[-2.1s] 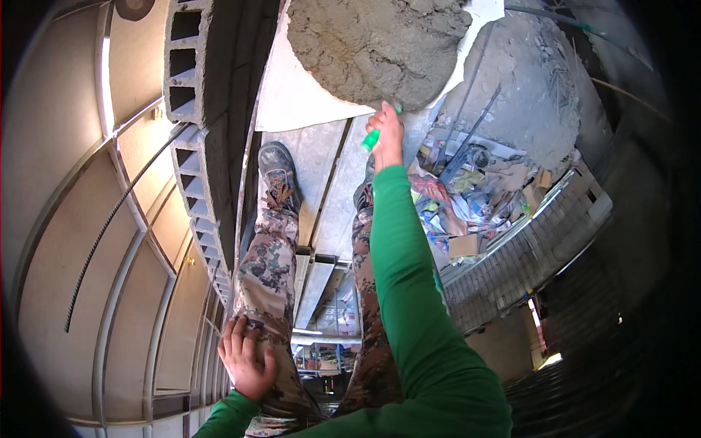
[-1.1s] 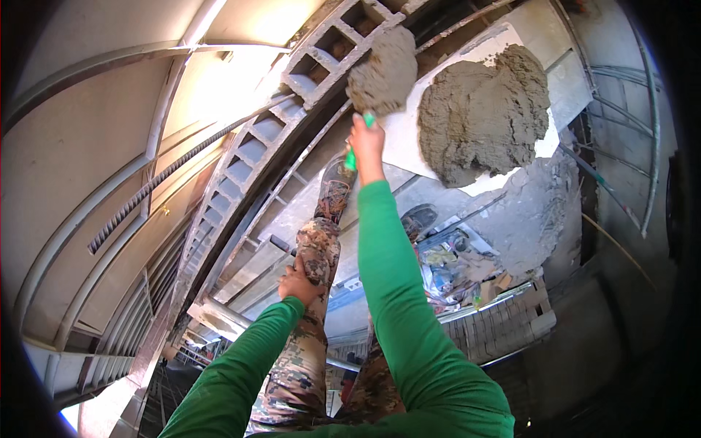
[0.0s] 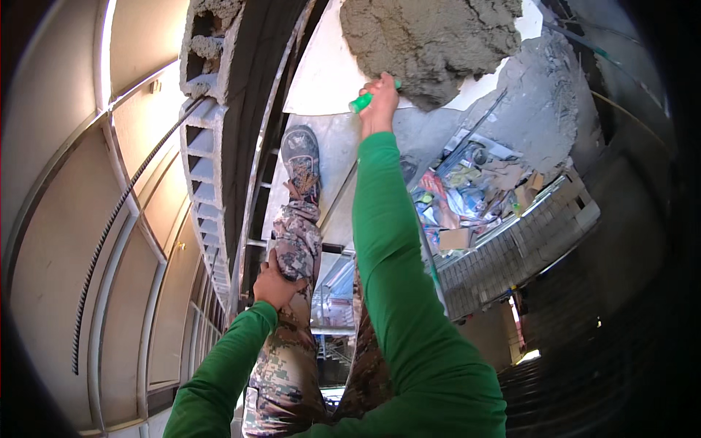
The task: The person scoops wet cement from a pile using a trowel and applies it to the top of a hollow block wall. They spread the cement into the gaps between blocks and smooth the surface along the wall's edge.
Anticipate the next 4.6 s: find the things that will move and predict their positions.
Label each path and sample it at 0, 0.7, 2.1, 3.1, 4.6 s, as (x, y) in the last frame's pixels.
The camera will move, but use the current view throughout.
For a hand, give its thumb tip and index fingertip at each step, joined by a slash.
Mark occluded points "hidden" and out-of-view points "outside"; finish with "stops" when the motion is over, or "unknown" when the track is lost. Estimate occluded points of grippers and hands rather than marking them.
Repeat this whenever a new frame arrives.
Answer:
green-handled trowel: (395, 84) (357, 100) (446, 93) (494, 112) outside
left hand: (306, 285)/(269, 249) (310, 279)/(273, 247) (311, 270)/(273, 236) (314, 267)/(275, 239) (321, 265)/(287, 244)
right hand: (385, 72)/(382, 81) (340, 98)/(342, 110) (432, 86)/(429, 93) (479, 110)/(480, 121) outside

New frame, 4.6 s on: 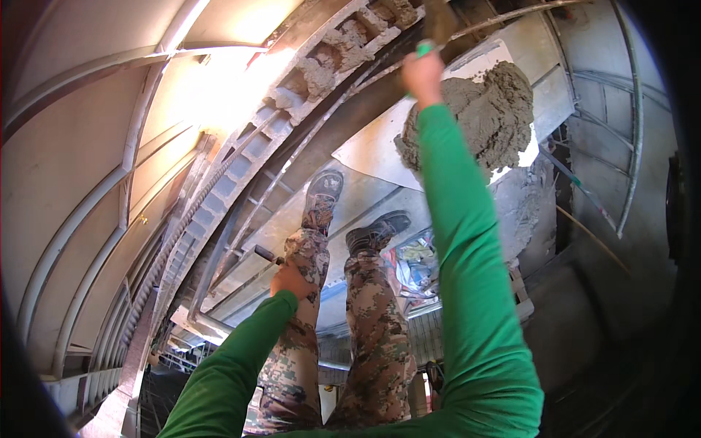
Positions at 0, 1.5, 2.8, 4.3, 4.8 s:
green-handled trowel: (429, 39) (431, 205) (462, 187) (342, 89) (288, 164)
left hand: (316, 287)/(289, 262) (307, 282)/(281, 248) (309, 282)/(280, 251) (313, 285)/(285, 259) (312, 284)/(287, 262)
right hand: (411, 53)/(418, 56) (413, 198)/(408, 199) (454, 183)/(453, 190) (329, 121)/(337, 121) (260, 189)/(265, 192)

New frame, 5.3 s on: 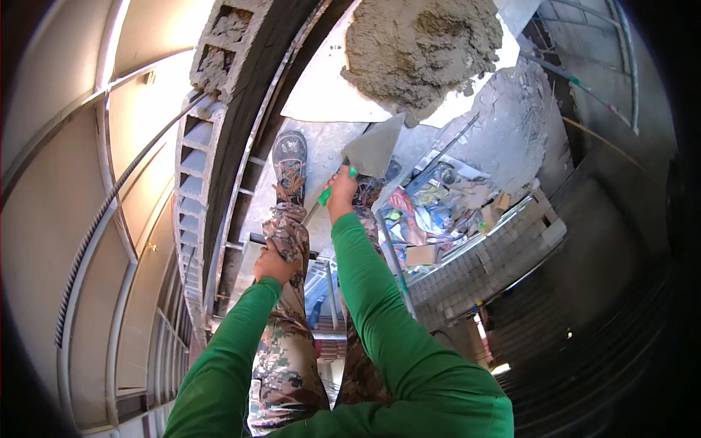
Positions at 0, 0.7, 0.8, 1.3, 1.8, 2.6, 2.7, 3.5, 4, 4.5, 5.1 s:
green-handled trowel: (366, 153) (422, 120) (420, 114) (406, 137) (438, 114) (328, 3) outside (421, 76) (446, 93) (451, 97) (493, 69)
left hand: (299, 265)/(265, 239) (292, 266)/(258, 239) (293, 264)/(259, 237) (298, 258)/(265, 232) (299, 261)/(262, 238) (305, 253)/(273, 237) (305, 254)/(272, 236) (300, 249)/(269, 229) (300, 244)/(264, 228) (331, 221)/(292, 187) (331, 229)/(293, 196)
right hand: (343, 164)/(340, 171) (412, 111)/(410, 119) (409, 109)/(409, 115) (388, 145)/(383, 154) (426, 111)/(429, 119) (310, 17)/(315, 30) outside/(313, 12) (403, 113)/(407, 113) (438, 100)/(441, 102) (439, 101)/(437, 110) (481, 66)/(485, 76)

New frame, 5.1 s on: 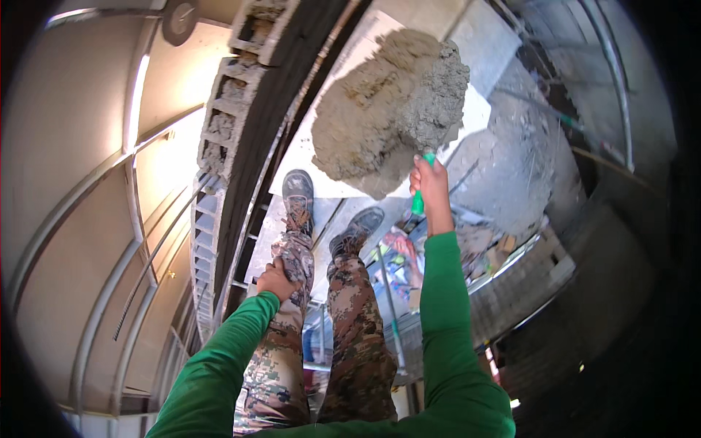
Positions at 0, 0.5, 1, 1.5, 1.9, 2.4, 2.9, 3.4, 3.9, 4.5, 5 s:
green-handled trowel: (428, 157) (302, 9) outside (292, 41) (275, 100) (285, 57) (335, 101) (497, 100) (458, 144) (443, 194) (403, 219)
right hand: (416, 155)/(420, 164) (281, 23)/(283, 32) (332, 17)/(344, 15) (286, 74)/(291, 76) (259, 125)/(264, 128) (276, 89)/(289, 82) (343, 139)/(352, 132) (489, 108)/(498, 108) (454, 170)/(460, 169) (419, 212)/(424, 212) (385, 237)/(389, 235)

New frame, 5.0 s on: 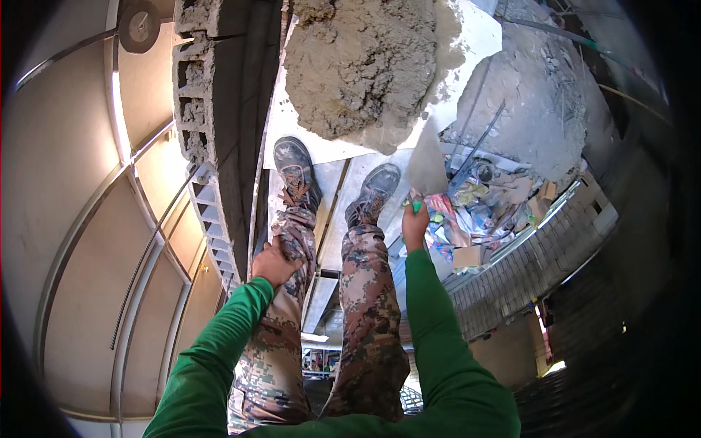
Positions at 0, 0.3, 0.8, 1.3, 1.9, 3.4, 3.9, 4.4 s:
green-handled trowel: (424, 175) (417, 98) (427, 129) (348, 144) (232, 202) (322, 141) (339, 170) (398, 127)
left hand: (302, 263)/(272, 237) (303, 261)/(274, 235) (308, 262)/(278, 234) (322, 257)/(295, 242) (314, 322)/(301, 303) (296, 323)/(288, 312) (289, 332)/(280, 322) (292, 334)/(286, 325)
right hand: (405, 198)/(410, 195) (401, 98)/(403, 107) (414, 133)/(423, 142) (352, 157)/(363, 156) (239, 208)/(245, 197) (344, 179)/(355, 178) (321, 179)/(322, 185) (385, 125)/(388, 133)

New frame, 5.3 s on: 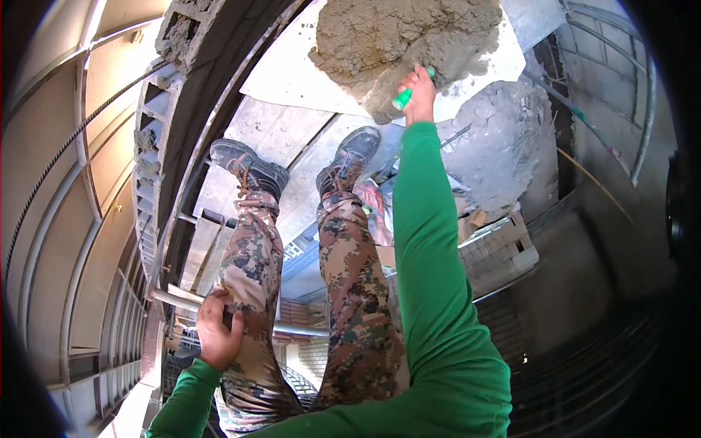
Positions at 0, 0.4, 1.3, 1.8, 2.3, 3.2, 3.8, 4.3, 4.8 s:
green-handled trowel: (429, 72) (430, 141) (149, 113) (194, 76) (169, 157) (189, 110) (399, 125) (358, 61) (390, 99)
left hand: (238, 315)/(230, 302) (249, 317)/(238, 308) (244, 320)/(235, 310) (250, 322)/(243, 312) (244, 321)/(237, 312) (241, 316)/(232, 310) (240, 310)/(231, 305) (241, 312)/(232, 306) (243, 315)/(235, 311)
right hand: (416, 67)/(415, 74) (416, 146)/(416, 150) (155, 103)/(151, 90) (216, 112)/(225, 101) (187, 183)/(191, 171) (209, 132)/(220, 123) (363, 151)/(362, 159) (340, 61)/(340, 72) (374, 100)/(379, 111)

